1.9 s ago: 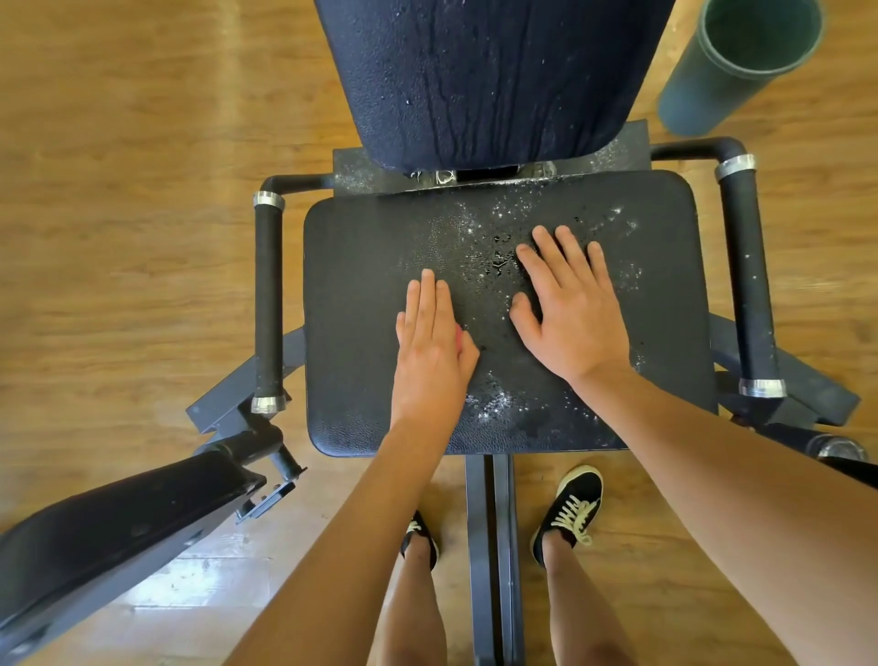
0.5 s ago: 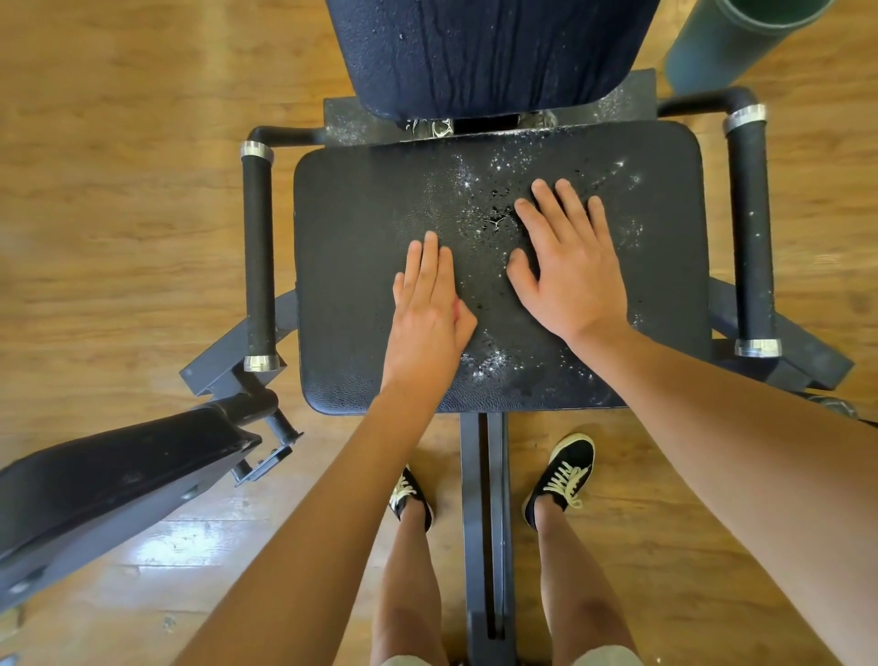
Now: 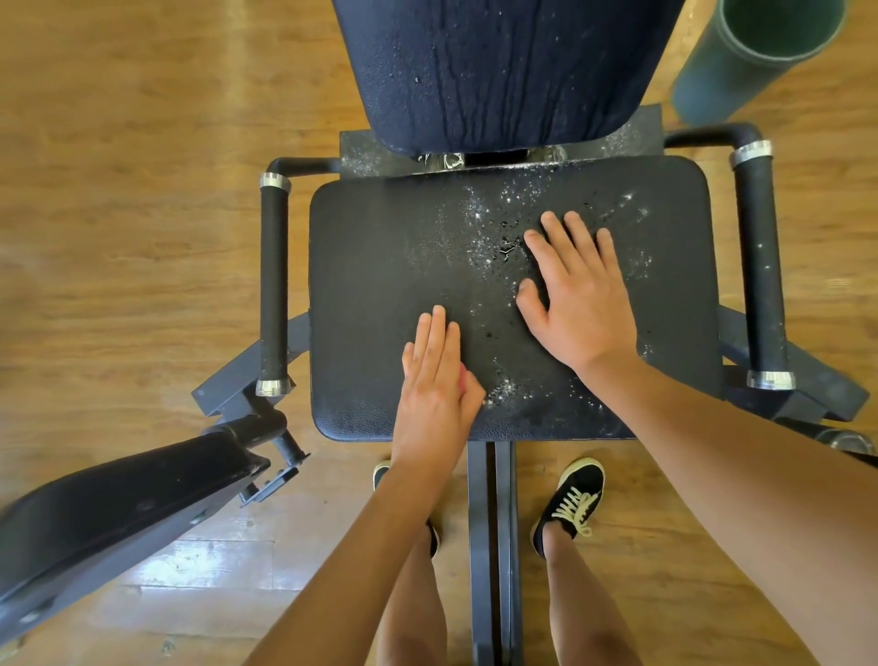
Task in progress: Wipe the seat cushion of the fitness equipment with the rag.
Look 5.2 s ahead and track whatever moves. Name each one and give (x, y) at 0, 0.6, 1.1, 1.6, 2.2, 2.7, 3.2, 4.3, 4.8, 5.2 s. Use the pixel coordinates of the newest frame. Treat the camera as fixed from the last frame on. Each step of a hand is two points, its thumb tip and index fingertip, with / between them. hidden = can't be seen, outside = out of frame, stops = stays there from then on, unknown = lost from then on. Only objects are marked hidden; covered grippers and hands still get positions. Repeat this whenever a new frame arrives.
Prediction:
pink and dark gray rag: (444, 376) (478, 239) (469, 245) (465, 230) (486, 190) (486, 225) (488, 227) (484, 256) (485, 256) (485, 249)
left hand: (458, 367)/(448, 323) (508, 230)/(474, 181) (394, 240)/(374, 195) (393, 247)/(377, 207) stops
right hand: (533, 275)/(539, 232) (533, 277)/(538, 233) (531, 278)/(534, 237) (448, 244)/(455, 213) (467, 198)/(485, 163) (472, 229)/(484, 193) (469, 230)/(478, 195) (471, 253)/(480, 226) (459, 259)/(476, 229) (464, 248)/(474, 223)

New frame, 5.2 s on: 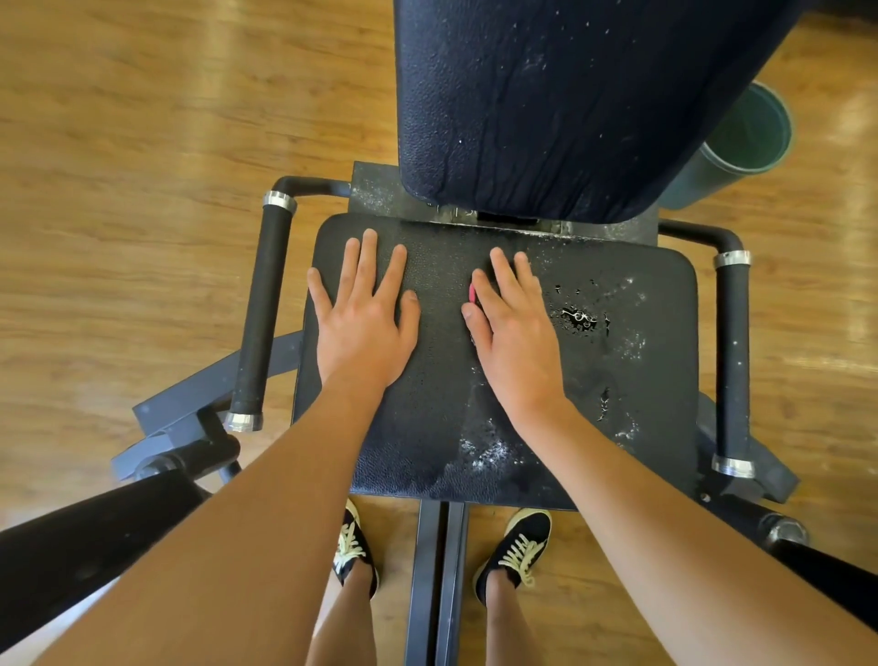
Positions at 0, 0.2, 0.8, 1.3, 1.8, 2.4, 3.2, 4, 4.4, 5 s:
pink and dark gray rag: (492, 306) (488, 346) (481, 395) (483, 386) (480, 393) (476, 421) (525, 304) (519, 294) (517, 279) (511, 287)
right hand: (474, 304)/(485, 278) (469, 346)/(481, 318) (465, 391)/(472, 364) (472, 387)/(477, 360) (470, 394)/(474, 370) (466, 418)/(470, 394) (517, 291)/(525, 271) (509, 287)/(513, 262) (509, 268)/(512, 247) (504, 273)/(504, 265)

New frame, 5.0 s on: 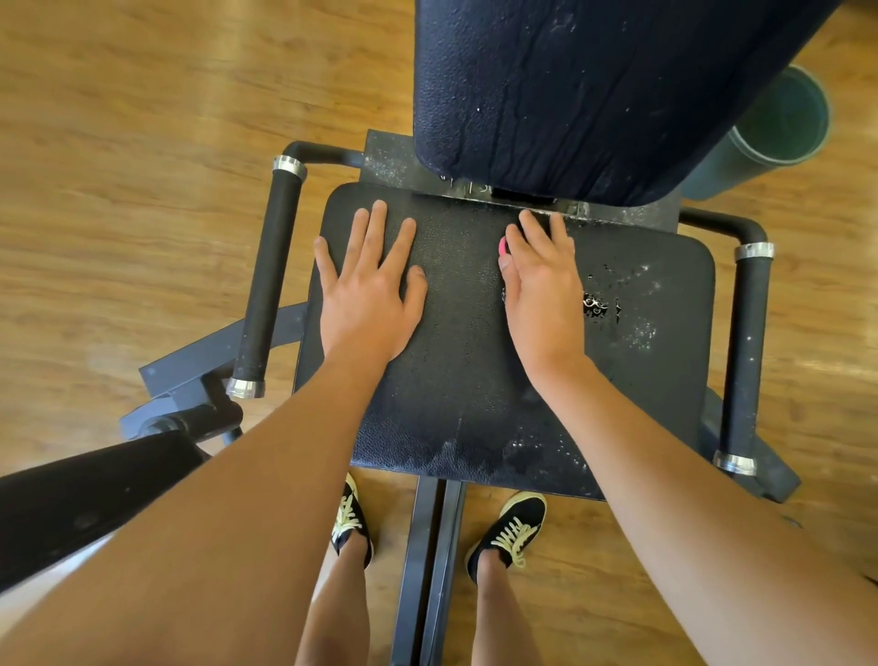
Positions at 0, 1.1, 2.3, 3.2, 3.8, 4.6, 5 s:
pink and dark gray rag: (521, 268) (511, 304) (508, 366) (500, 365) (492, 405) (541, 284) (539, 251)
right hand: (515, 253)/(515, 245) (505, 290)/(506, 276) (489, 345)/(499, 329) (487, 352)/(508, 323) (483, 393)/(497, 366) (543, 263)/(546, 260) (548, 228)/(546, 229)

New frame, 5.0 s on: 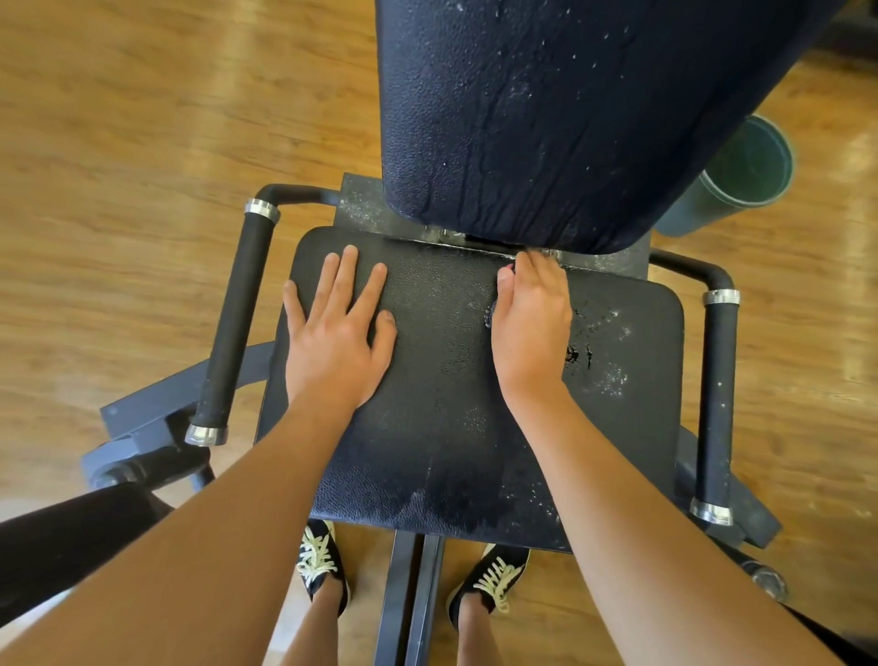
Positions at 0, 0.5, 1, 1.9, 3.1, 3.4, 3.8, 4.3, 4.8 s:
pink and dark gray rag: (510, 295) (508, 326) (507, 344) (499, 343) (492, 382) (484, 432) (483, 416) (481, 426) (476, 481)
right hand: (518, 273)/(517, 274) (501, 302)/(511, 288) (501, 322)/(508, 305) (494, 321)/(500, 310) (487, 360)/(491, 349) (477, 410)/(482, 386) (477, 393)/(485, 372) (478, 404)/(485, 386) (471, 454)/(475, 432)

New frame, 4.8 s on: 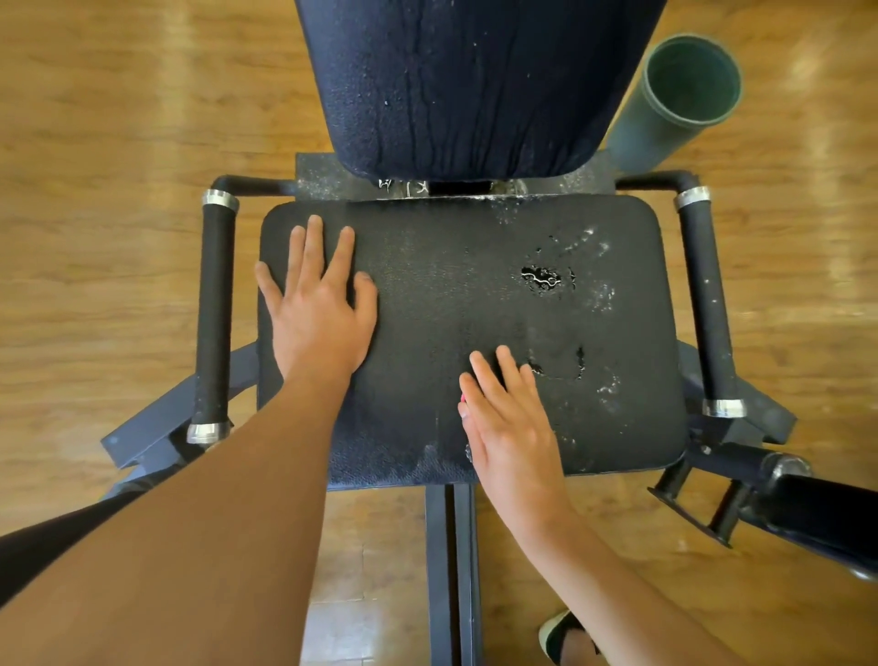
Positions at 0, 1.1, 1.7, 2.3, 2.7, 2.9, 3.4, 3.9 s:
pink and dark gray rag: (486, 423) (508, 245) (507, 273) (507, 302) (502, 324) (499, 323) (499, 342) (498, 353)
right hand: (475, 398)/(475, 378) (504, 220)/(507, 227) (491, 247)/(495, 234) (494, 275)/(496, 261) (488, 304)/(490, 286) (485, 298)/(486, 286) (486, 320)/(490, 296) (484, 333)/(496, 303)

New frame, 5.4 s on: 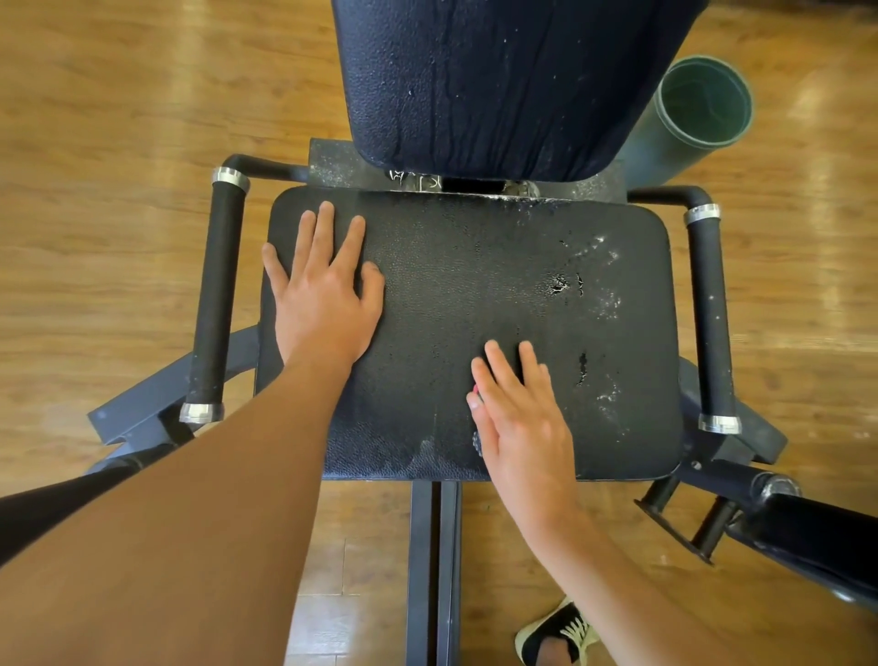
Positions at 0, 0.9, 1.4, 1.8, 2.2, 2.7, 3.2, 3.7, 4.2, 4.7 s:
pink and dark gray rag: (494, 417) (532, 245) (534, 252) (532, 269) (534, 269) (531, 267) (529, 298) (531, 311) (527, 307) (521, 366)
right hand: (483, 390)/(486, 363) (532, 217)/(534, 213) (526, 228)/(528, 217) (520, 242)/(525, 222) (526, 245)/(528, 236) (525, 239)/(529, 232) (522, 272)/(526, 251) (525, 290)/(528, 272) (521, 282)/(526, 262) (517, 338)/(521, 316)

